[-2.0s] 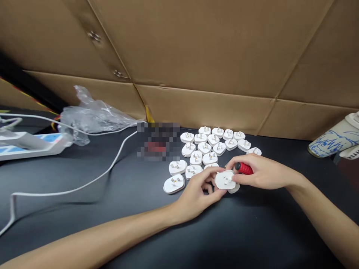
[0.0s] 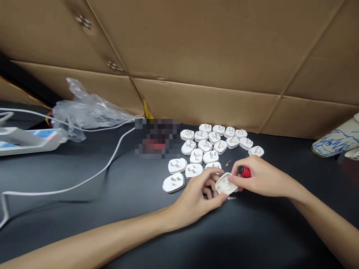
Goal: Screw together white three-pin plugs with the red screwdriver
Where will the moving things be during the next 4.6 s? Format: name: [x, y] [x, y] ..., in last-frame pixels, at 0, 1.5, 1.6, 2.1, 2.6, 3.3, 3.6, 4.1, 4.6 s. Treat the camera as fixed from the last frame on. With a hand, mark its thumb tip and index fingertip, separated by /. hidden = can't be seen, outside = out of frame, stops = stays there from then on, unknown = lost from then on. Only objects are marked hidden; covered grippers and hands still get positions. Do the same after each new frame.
red screwdriver: [244, 172] [265, 168] [260, 171] [248, 184] [240, 190] [240, 168] [237, 169] [247, 162] [247, 167]
small metal plug pin: [232, 198] [240, 176] [234, 179] [233, 185] hidden hidden hidden hidden hidden
small metal plug pin: [228, 163] [228, 163] [228, 163] [228, 163] [228, 163] [228, 163] [228, 166] [227, 170] [226, 175]
left hand: [227, 196]/[226, 175] [227, 196]/[227, 177] [229, 194]/[229, 175] [232, 196]/[230, 178] [230, 196]/[230, 178] [229, 200]/[231, 182] [227, 198]/[229, 181] stops
right hand: [228, 177]/[238, 186] [243, 175]/[242, 178] [239, 178]/[238, 181] [239, 186]/[240, 194] [241, 191]/[246, 200] [235, 167]/[228, 165] [239, 168]/[234, 173] [238, 163]/[230, 162] [229, 174]/[229, 175]

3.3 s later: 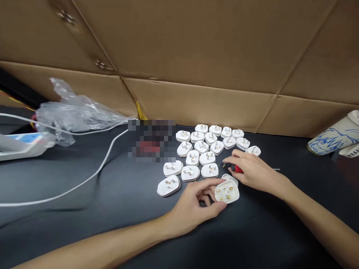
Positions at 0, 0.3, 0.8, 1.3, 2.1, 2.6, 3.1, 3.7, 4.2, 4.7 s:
red screwdriver: [237, 169] [234, 171] [244, 164] [244, 169] [236, 179] [235, 178] [234, 182] [248, 172] [235, 185] hidden
white three-pin plug body: [227, 192] [226, 191] [225, 186] [224, 187] [222, 188] [222, 189] [222, 191] [225, 188] [217, 192] [220, 188]
small metal plug pin: [224, 164] [224, 167] [224, 170] [223, 174] [220, 180] [221, 180] [221, 184] hidden hidden hidden
left hand: [226, 203]/[228, 184] [224, 201]/[226, 183] [224, 197]/[226, 181] [223, 195]/[226, 180] [222, 198]/[226, 179] [223, 198]/[229, 181] [223, 200]/[228, 182] [223, 199]/[225, 180] [214, 199]/[219, 188] [221, 198]/[223, 181]
right hand: [232, 169]/[225, 167] [236, 169]/[231, 174] [235, 164]/[227, 164] [226, 176]/[226, 178] [228, 180]/[232, 189] [230, 181]/[243, 186] [230, 185]/[244, 190] [234, 181]/[232, 177] [232, 192]/[231, 187] unknown

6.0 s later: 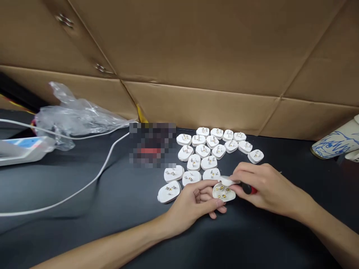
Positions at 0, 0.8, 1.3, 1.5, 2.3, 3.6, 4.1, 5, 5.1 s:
red screwdriver: [251, 190] [245, 193] [247, 197] [248, 201] [241, 186] [238, 173] [256, 167] [250, 163] [250, 163]
white three-pin plug body: [224, 193] [224, 196] [223, 195] [223, 196] [227, 199] [231, 195] stops
white plug cover: [228, 181] [225, 191] [224, 190] [223, 190] hidden hidden hidden hidden hidden
small screw: [198, 188] [198, 188] [198, 188] [198, 188] [198, 188] [209, 188] [213, 194] stops
left hand: [226, 200]/[225, 185] [227, 205]/[227, 193] [227, 204]/[227, 188] [225, 200]/[226, 194] [218, 224]/[231, 212] [215, 225]/[228, 216] [217, 197]/[220, 196] [220, 197]/[218, 204] [219, 197]/[219, 204]
right hand: [235, 187]/[232, 190] [226, 202]/[223, 192] [227, 204]/[220, 197] [231, 203]/[217, 195] [228, 192]/[233, 195] [232, 165]/[236, 175] [251, 150]/[258, 166] [241, 172]/[246, 160] [241, 174]/[246, 159]

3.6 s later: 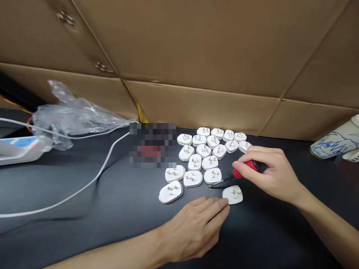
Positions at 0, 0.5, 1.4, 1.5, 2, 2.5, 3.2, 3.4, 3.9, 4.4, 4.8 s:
red screwdriver: [241, 172] [259, 166] [253, 162] [253, 162] [267, 155] [272, 160] [262, 163] [263, 163] [262, 163] [262, 166] [261, 172]
small screw: [211, 188] [216, 193] [218, 195] [218, 195] [227, 188] [244, 189] [240, 190] [241, 191] [239, 190] [241, 190] hidden
left hand: [217, 224]/[230, 215] [219, 196]/[222, 195] [222, 196]/[220, 203] [221, 196]/[221, 203] [224, 206]/[224, 190] [219, 216]/[236, 203] [218, 214]/[235, 202] stops
right hand: [235, 164]/[239, 174] [254, 150]/[261, 165] [245, 171]/[249, 159] [245, 173]/[249, 158] [256, 161]/[262, 150] [259, 164]/[265, 156] [253, 170]/[259, 165] [252, 171]/[258, 165] [253, 168]/[258, 164] [253, 175]/[258, 169] [250, 180]/[254, 172]

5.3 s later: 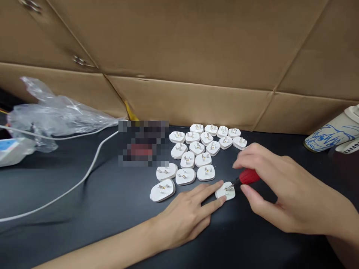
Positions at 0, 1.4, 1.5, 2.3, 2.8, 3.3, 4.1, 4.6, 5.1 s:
red screwdriver: [248, 177] [250, 188] [250, 186] [253, 172] [249, 168] [247, 169] [248, 180] [247, 179] [249, 185]
left hand: [205, 211]/[225, 199] [216, 210]/[226, 202] [219, 208]/[226, 200] [222, 199]/[221, 199] stops
right hand: [245, 182]/[241, 182] [249, 193]/[232, 195] [251, 191]/[237, 196] [248, 178]/[248, 179] [246, 175]/[242, 176] [247, 178]/[237, 171] [245, 181]/[238, 185] [244, 189]/[233, 187] [249, 184]/[228, 182]

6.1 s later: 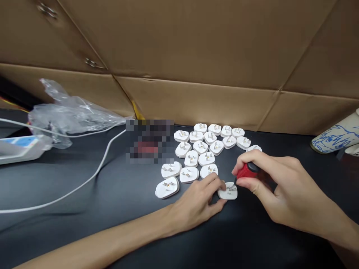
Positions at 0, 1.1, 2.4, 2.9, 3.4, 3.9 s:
red screwdriver: [246, 172] [331, 148] [294, 162] [247, 157] [240, 162] [238, 170]
white three-pin plug body: [228, 191] [230, 192] [227, 196] [203, 193] stops
left hand: [224, 199]/[225, 194] [222, 198]/[225, 195] [222, 201]/[225, 194] [207, 216]/[205, 220] [230, 241]/[233, 222] [225, 242]/[220, 238]
right hand: [242, 178]/[237, 178] [332, 145]/[339, 128] [285, 167]/[288, 156] [250, 162]/[244, 153] [240, 168]/[234, 163] [239, 177]/[230, 172]

